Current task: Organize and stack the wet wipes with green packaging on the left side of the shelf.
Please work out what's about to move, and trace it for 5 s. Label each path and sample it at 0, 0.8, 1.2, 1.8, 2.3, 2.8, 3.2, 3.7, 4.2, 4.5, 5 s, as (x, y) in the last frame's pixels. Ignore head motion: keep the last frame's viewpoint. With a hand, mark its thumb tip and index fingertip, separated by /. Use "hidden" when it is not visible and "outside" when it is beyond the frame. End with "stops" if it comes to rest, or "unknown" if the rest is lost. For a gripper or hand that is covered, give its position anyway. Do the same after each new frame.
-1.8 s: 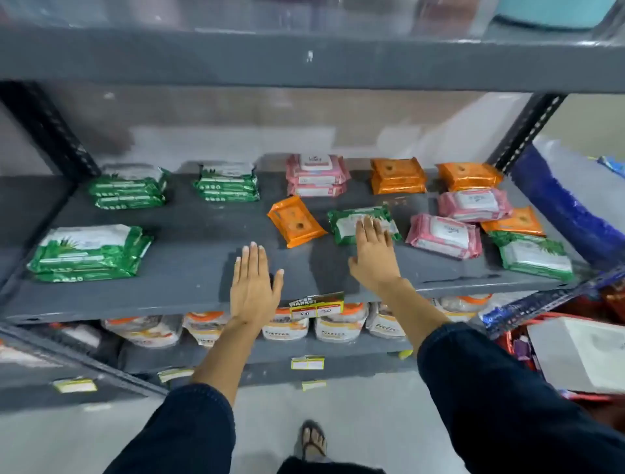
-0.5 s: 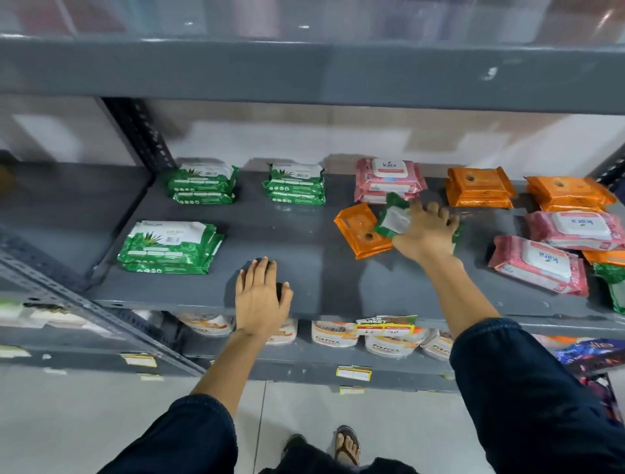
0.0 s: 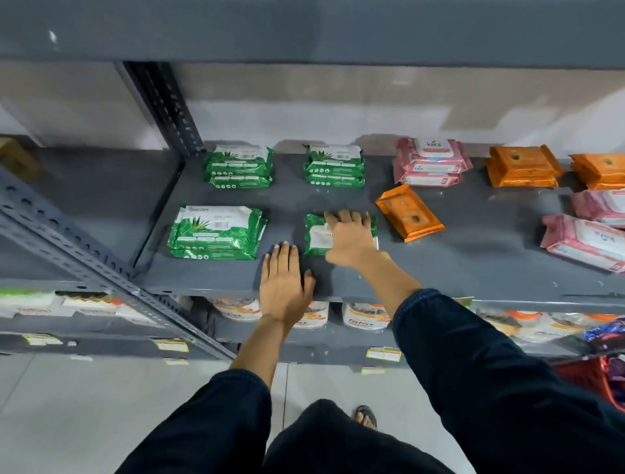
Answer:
green wet wipes pack: outside outside outside outside outside outside (439, 221) (337, 224) (335, 225) (336, 225) (345, 228)
left hand: (305, 271)/(291, 253) (325, 264)/(314, 238) (497, 280)/(499, 247) (543, 275)/(528, 255) (550, 272)/(532, 253) (537, 269)/(520, 254) (391, 266)/(370, 249) (308, 268)/(288, 251) (309, 270)/(289, 256) (308, 269)/(287, 249) (418, 284)/(408, 266)
right hand: (332, 255)/(329, 213) (361, 249)/(363, 205) (549, 264)/(562, 224) outside outside outside (445, 248)/(451, 203) (342, 242)/(340, 201) (342, 243)/(331, 200) (343, 245)/(335, 201) (426, 225)/(443, 213)

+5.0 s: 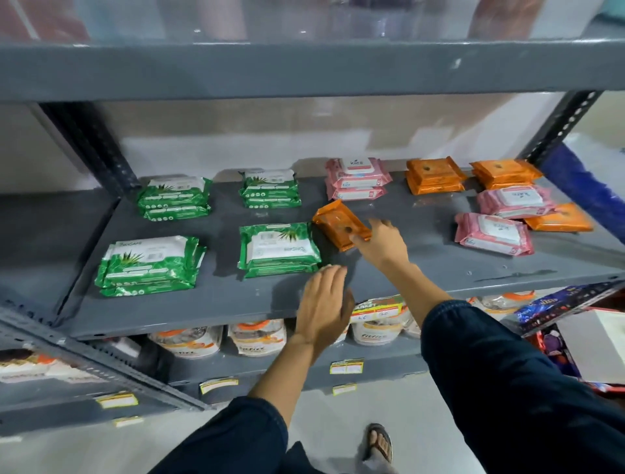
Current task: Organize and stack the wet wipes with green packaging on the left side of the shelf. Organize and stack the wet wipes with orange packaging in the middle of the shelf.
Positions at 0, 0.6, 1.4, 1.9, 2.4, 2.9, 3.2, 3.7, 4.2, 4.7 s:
orange wet wipes pack: (342, 225) (339, 221) (423, 225) (421, 226) (424, 231) (465, 235) stops
pink wet wipes pack: (494, 234) (494, 234) (494, 234) (487, 232) (508, 216) (516, 196) (500, 198) (379, 233) (374, 240) (378, 245)
left hand: (348, 289)/(340, 274) (365, 281)/(346, 271) (428, 262)/(406, 249) (434, 262)/(411, 234) (448, 268)/(433, 246) (500, 281)/(480, 251) (455, 260)/(428, 246) (370, 280)/(341, 271) (371, 282)/(342, 271) (449, 257)/(426, 248)
right hand: (353, 235)/(368, 223) (336, 239)/(353, 217) (456, 219)/(453, 210) (488, 249)/(494, 216) (511, 230)/(521, 205) (523, 208)/(533, 179) (503, 212)/(512, 185) (386, 241)/(380, 214) (381, 246)/(370, 222) (459, 220)/(461, 192)

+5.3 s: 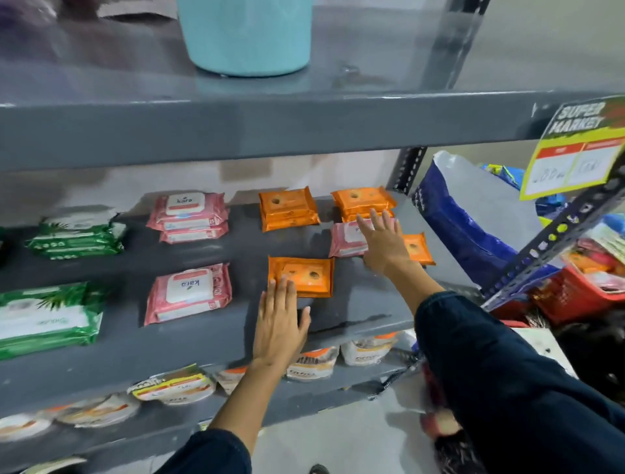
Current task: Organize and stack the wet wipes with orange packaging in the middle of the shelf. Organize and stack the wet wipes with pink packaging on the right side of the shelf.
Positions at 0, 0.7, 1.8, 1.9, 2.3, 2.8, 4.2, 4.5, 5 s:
orange wet wipes pack: (412, 250) (412, 250) (412, 250) (412, 250) (412, 250) (412, 250) (395, 250) (394, 255) (386, 268)
pink wet wipes pack: (359, 237) (346, 223) (178, 281) (176, 281) (187, 279) stops
left hand: (307, 309)/(289, 290) (298, 310)/(282, 289) (164, 355)/(161, 350) (163, 357)/(158, 349) (258, 337)/(251, 321) (301, 312)/(281, 287) (349, 307)/(327, 284) (348, 307)/(328, 286) (343, 312)/(328, 290)
right hand: (371, 249)/(360, 210) (349, 239)/(348, 205) (189, 297)/(176, 253) (187, 302)/(177, 250) (296, 289)/(304, 255) (332, 285)/(316, 263) (409, 268)/(402, 232) (387, 265)/(411, 252) (406, 259)/(368, 233)

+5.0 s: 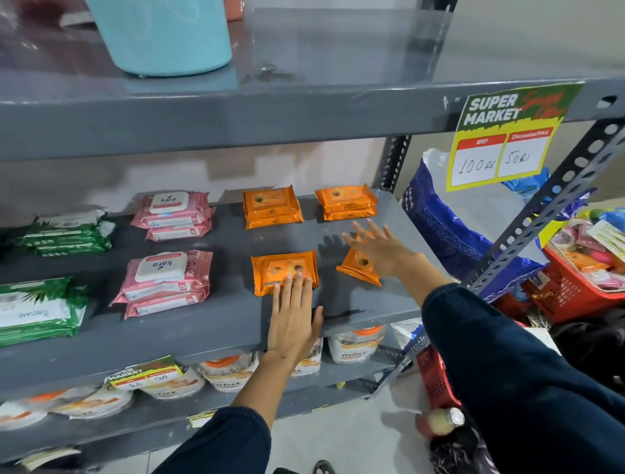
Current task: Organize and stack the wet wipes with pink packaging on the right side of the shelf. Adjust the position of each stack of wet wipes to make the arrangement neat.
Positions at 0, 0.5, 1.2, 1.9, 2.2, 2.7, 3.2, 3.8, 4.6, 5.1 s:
orange wet wipes pack: (363, 265) (368, 251) (284, 263) (280, 264) (282, 265) stops
pink wet wipes pack: (164, 274) (164, 274) (164, 274) (164, 274) (164, 274) (164, 274) (170, 274) (172, 272) (168, 282) (179, 283)
left hand: (317, 307)/(305, 286) (316, 307)/(302, 281) (261, 315)/(237, 290) (272, 296)/(250, 271) (278, 300)/(268, 265) (275, 299)/(266, 264) (140, 266)/(111, 246) (156, 277)/(152, 249) (168, 294)/(172, 308) (155, 265)/(156, 247)
right hand: (383, 255)/(346, 230) (370, 272)/(358, 235) (280, 281)/(281, 243) (289, 260)/(293, 224) (310, 291)/(296, 253) (316, 292)/(295, 255) (191, 269)/(221, 252) (167, 283)/(218, 267) (174, 262)/(173, 271) (171, 281)/(232, 279)

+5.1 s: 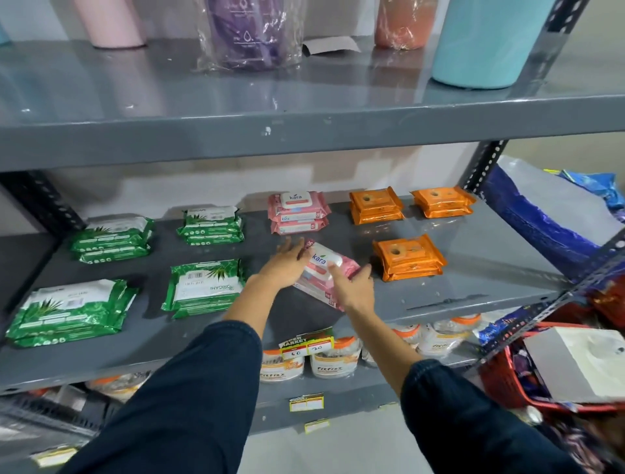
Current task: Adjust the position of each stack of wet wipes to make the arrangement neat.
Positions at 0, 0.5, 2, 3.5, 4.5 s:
green wet wipes pack: (207, 306) (207, 306) (212, 302) (222, 299) (224, 297)
green wet wipes pack: (206, 283) (206, 283) (207, 281) (217, 282) (220, 280)
pink wet wipes pack: (325, 267) (320, 259) (310, 259) stops
left hand: (313, 249)/(301, 236) (306, 251)/(289, 253) (185, 263)/(177, 247) (223, 314)/(228, 306) (198, 327)/(211, 289)
right hand: (331, 262)/(369, 264) (337, 252)/(343, 250) (243, 277)/(250, 259) (220, 257)/(213, 260) (245, 306)/(224, 273)

